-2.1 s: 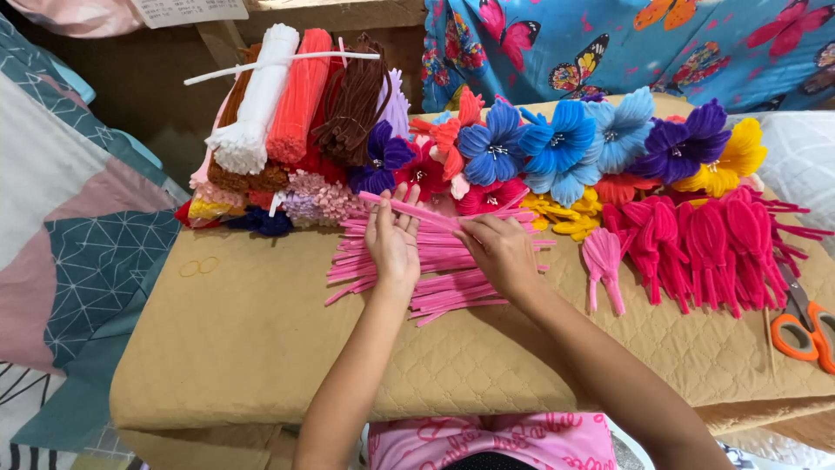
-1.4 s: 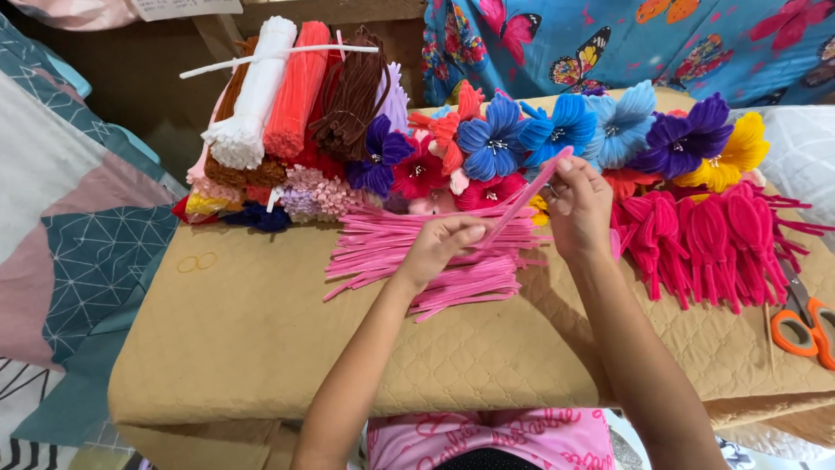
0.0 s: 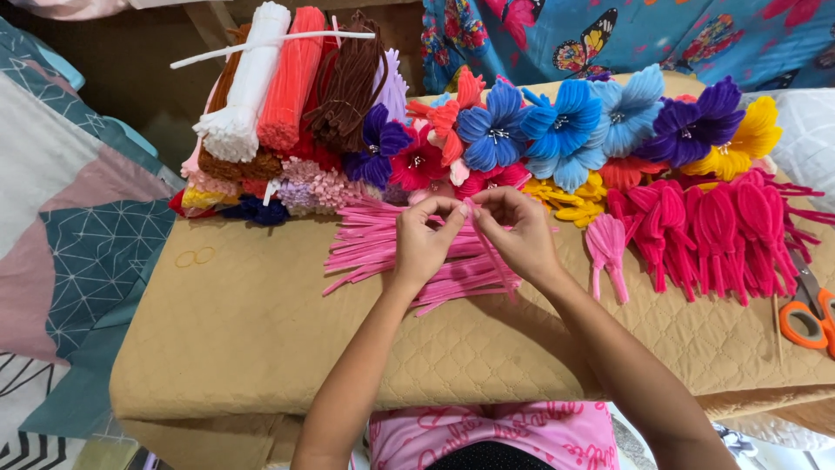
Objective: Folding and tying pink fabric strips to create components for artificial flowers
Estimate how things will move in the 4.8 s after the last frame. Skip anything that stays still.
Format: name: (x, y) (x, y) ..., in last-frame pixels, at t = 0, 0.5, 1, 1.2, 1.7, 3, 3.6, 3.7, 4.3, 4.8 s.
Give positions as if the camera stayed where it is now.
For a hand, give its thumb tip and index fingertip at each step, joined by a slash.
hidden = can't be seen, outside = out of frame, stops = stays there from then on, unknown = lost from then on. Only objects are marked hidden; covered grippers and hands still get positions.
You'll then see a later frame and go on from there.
long pink pipe cleaner: (470, 206) (467, 205) (478, 207) (474, 211) (482, 209) (472, 173) (441, 144) (441, 146) (445, 146) (468, 163)
short pink pipe cleaner: (493, 255) (472, 211) (489, 241) (474, 245) (482, 217) hidden hidden hidden hidden hidden
short pink pipe cleaner: hidden hidden hidden hidden hidden hidden hidden hidden (487, 220) (515, 202)
left hand: (466, 210)/(468, 209) (464, 202)/(467, 206) (471, 215)/(474, 216) (487, 217)/(475, 192) (481, 216)/(483, 207) (448, 196)/(448, 183) (415, 178)/(421, 174) (418, 179)/(423, 174) (418, 180)/(424, 176) (435, 189)/(442, 187)
right hand: (472, 211)/(472, 196) (472, 209)/(469, 199) (483, 212)/(474, 210) (484, 202)/(480, 198) (488, 205)/(486, 211) (460, 280)/(455, 277) (463, 280)/(459, 274) (462, 283)/(457, 279) (468, 259)/(465, 254) (511, 193)/(507, 188)

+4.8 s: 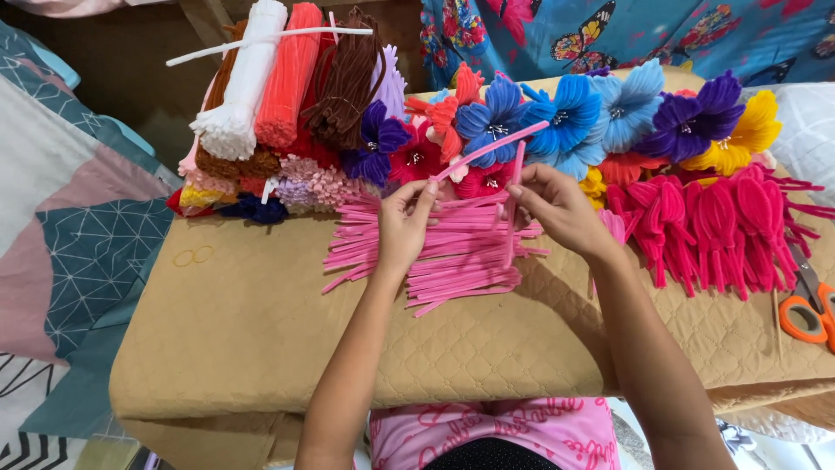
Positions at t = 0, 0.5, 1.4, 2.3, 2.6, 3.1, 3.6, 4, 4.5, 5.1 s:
long pink pipe cleaner: (467, 159) (496, 159) (489, 188) (490, 221) (489, 223) (475, 210) (478, 222) (475, 216) stops
short pink pipe cleaner: (514, 198) (501, 202) (630, 140) (493, 217) (490, 218) (466, 210) (477, 227) (476, 239) (471, 208) (473, 223)
left hand: (435, 186)/(441, 184) (477, 209)/(487, 211) (462, 211)/(472, 213) (485, 233)/(491, 228) (487, 232)/(490, 230) (471, 220)/(471, 219) (473, 228)/(473, 230) (467, 222)/(468, 222) (469, 217)/(469, 217) (469, 222)/(467, 224)
right hand: (511, 189)/(506, 184) (495, 215)/(485, 196) (622, 146)/(621, 132) (492, 214)/(489, 215) (489, 217)/(484, 213) (488, 208)/(472, 205) (484, 221)/(481, 225) (483, 220)/(470, 209) (479, 212)/(477, 202) (482, 214)/(477, 211)

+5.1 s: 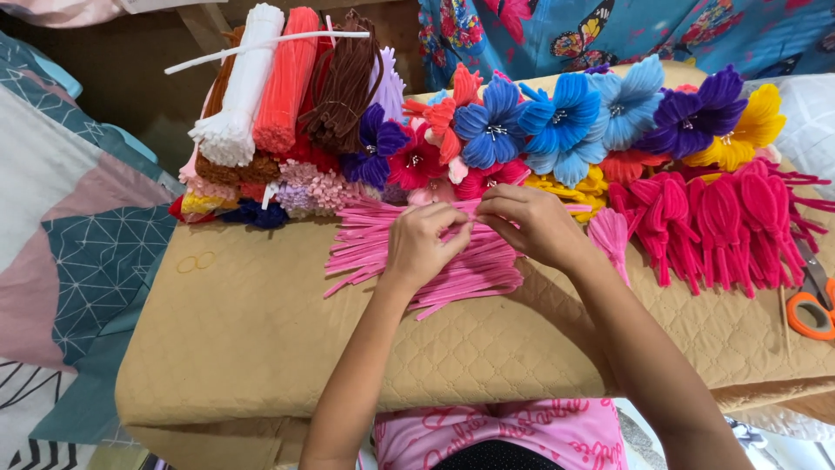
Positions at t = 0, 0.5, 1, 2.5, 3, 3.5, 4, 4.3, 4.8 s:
long pink pipe cleaner: (475, 217) (477, 208) (483, 191) (480, 214) (478, 204) (456, 178) (444, 164) (462, 181) (486, 223)
short pink pipe cleaner: (472, 225) (480, 231) (464, 208) (483, 240) (475, 232) (445, 213) (435, 205) (450, 219) hidden
left hand: (468, 224)/(467, 226) (473, 217)/(473, 217) (461, 205)/(461, 206) (472, 216)/(476, 220) (475, 211)/(473, 213) (436, 194)/(438, 193) (424, 182)/(423, 185) (449, 191)/(446, 201) (486, 232)/(477, 220)
right hand: (482, 216)/(477, 212) (478, 212)/(475, 208) (466, 215)/(464, 202) (484, 213)/(479, 215) (489, 206)/(479, 207) (550, 166)/(551, 159) (489, 242)/(487, 239) (505, 217)/(501, 207) (490, 217)/(496, 217)

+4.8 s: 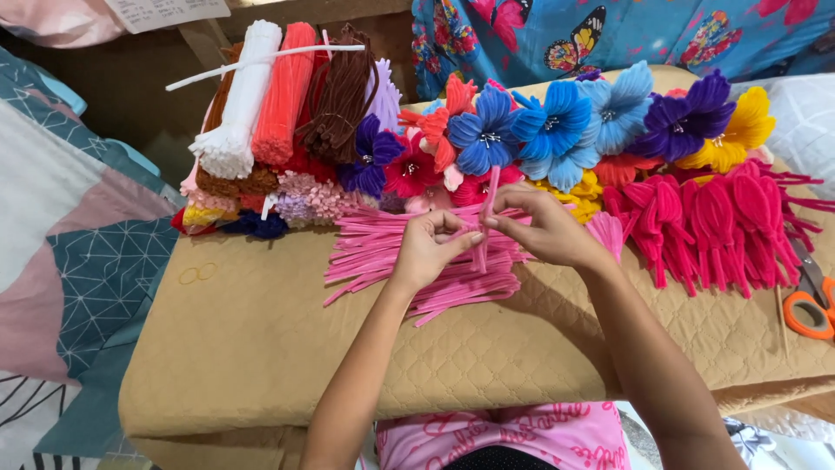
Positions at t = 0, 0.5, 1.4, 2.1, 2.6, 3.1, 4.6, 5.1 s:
long pink pipe cleaner: (480, 230) (483, 228) (470, 223) (466, 221) (471, 221) (464, 212) (452, 197) (416, 172)
short pink pipe cleaner: (488, 214) (488, 217) (463, 238) (485, 251) (474, 212) (463, 202) hidden hidden
left hand: (481, 239)/(472, 227) (487, 239)/(467, 206) (466, 236)/(449, 203) (461, 231)/(443, 202) (465, 234)/(443, 206) (459, 226)/(435, 200) (420, 197)/(415, 192) (449, 214)/(451, 211)
right hand: (483, 224)/(490, 224) (485, 223)/(481, 222) (473, 225)/(470, 225) (474, 230)/(461, 221) (475, 220)/(473, 217) (471, 217)/(465, 209) (497, 210)/(479, 203) (454, 231)/(474, 210)

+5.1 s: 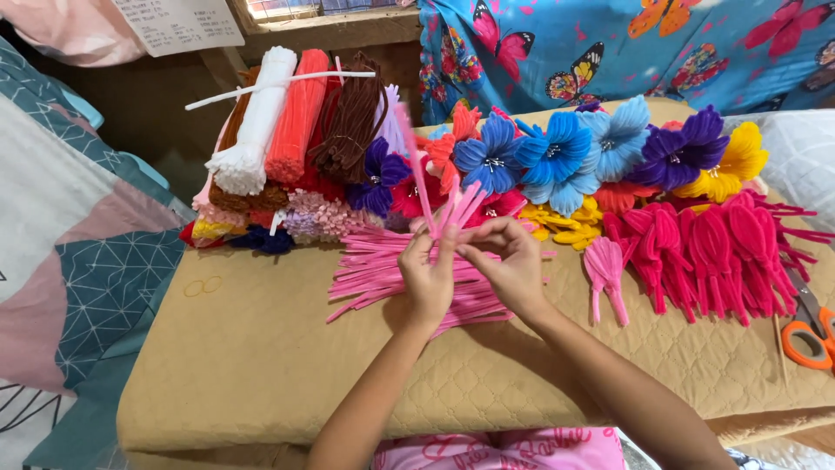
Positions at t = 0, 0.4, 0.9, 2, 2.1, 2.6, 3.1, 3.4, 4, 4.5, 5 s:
long pink pipe cleaner: (423, 193) (408, 175) (454, 190) (464, 197) (469, 201) (448, 184) (451, 186) (462, 206) (478, 216) (485, 240) (486, 259)
short pink pipe cleaner: hidden hidden (496, 235) (501, 221) (500, 218) (468, 241) (469, 243) (469, 261) (497, 239) (580, 205) (485, 243)
left hand: (453, 234)/(455, 231) (389, 211)/(392, 184) (425, 220)/(423, 211) (432, 220)/(436, 216) (436, 221)/(440, 217) (421, 208)/(422, 204) (421, 209)/(420, 206) (437, 225)/(437, 219) (448, 232)/(447, 224) (465, 249)/(468, 245) (482, 270)/(484, 262)
right hand: (458, 251)/(477, 231) (463, 290)/(459, 282) (481, 274)/(484, 264) (503, 229)/(497, 225) (501, 226)/(498, 225) (477, 252)/(471, 253) (479, 250)/(473, 247) (473, 252)/(460, 260) (496, 254)/(491, 249) (566, 222)/(561, 222) (484, 254)/(480, 256)

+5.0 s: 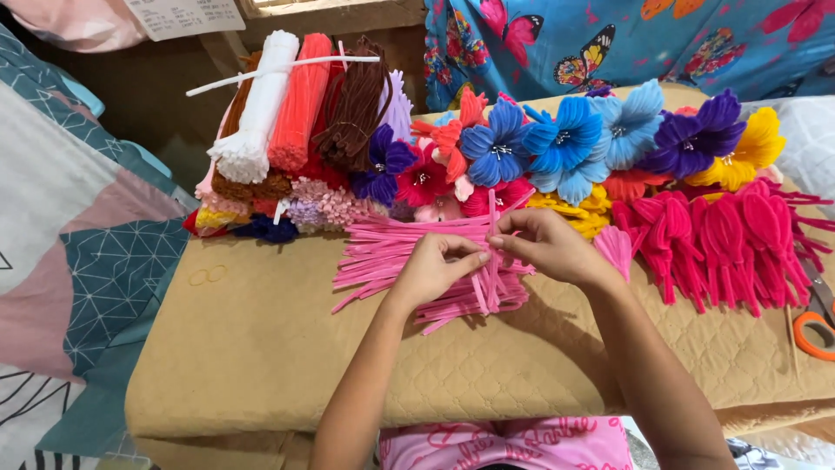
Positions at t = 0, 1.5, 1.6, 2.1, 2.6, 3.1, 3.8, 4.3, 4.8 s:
long pink pipe cleaner: (493, 248) (480, 239) (480, 238) (480, 237) (485, 240) (482, 236) (486, 218) (502, 211) (493, 217)
short pink pipe cleaner: (493, 232) (471, 227) (471, 226) (480, 257) (489, 228) (473, 228) (481, 255) (474, 266) (471, 258)
left hand: (489, 260)/(491, 252) (473, 250)/(476, 250) (475, 251)/(476, 249) (476, 244)/(479, 243) (482, 249)/(482, 246) (475, 248)/(475, 246) (470, 234)/(469, 232) (475, 244)/(473, 239) (467, 232)/(463, 226)
right hand: (491, 243)/(488, 245) (491, 240)/(480, 231) (487, 240)/(479, 234) (492, 248)/(478, 233) (491, 235)/(490, 232) (483, 236)/(476, 231) (488, 238)/(495, 228) (483, 244)/(480, 233) (479, 247)/(474, 229)

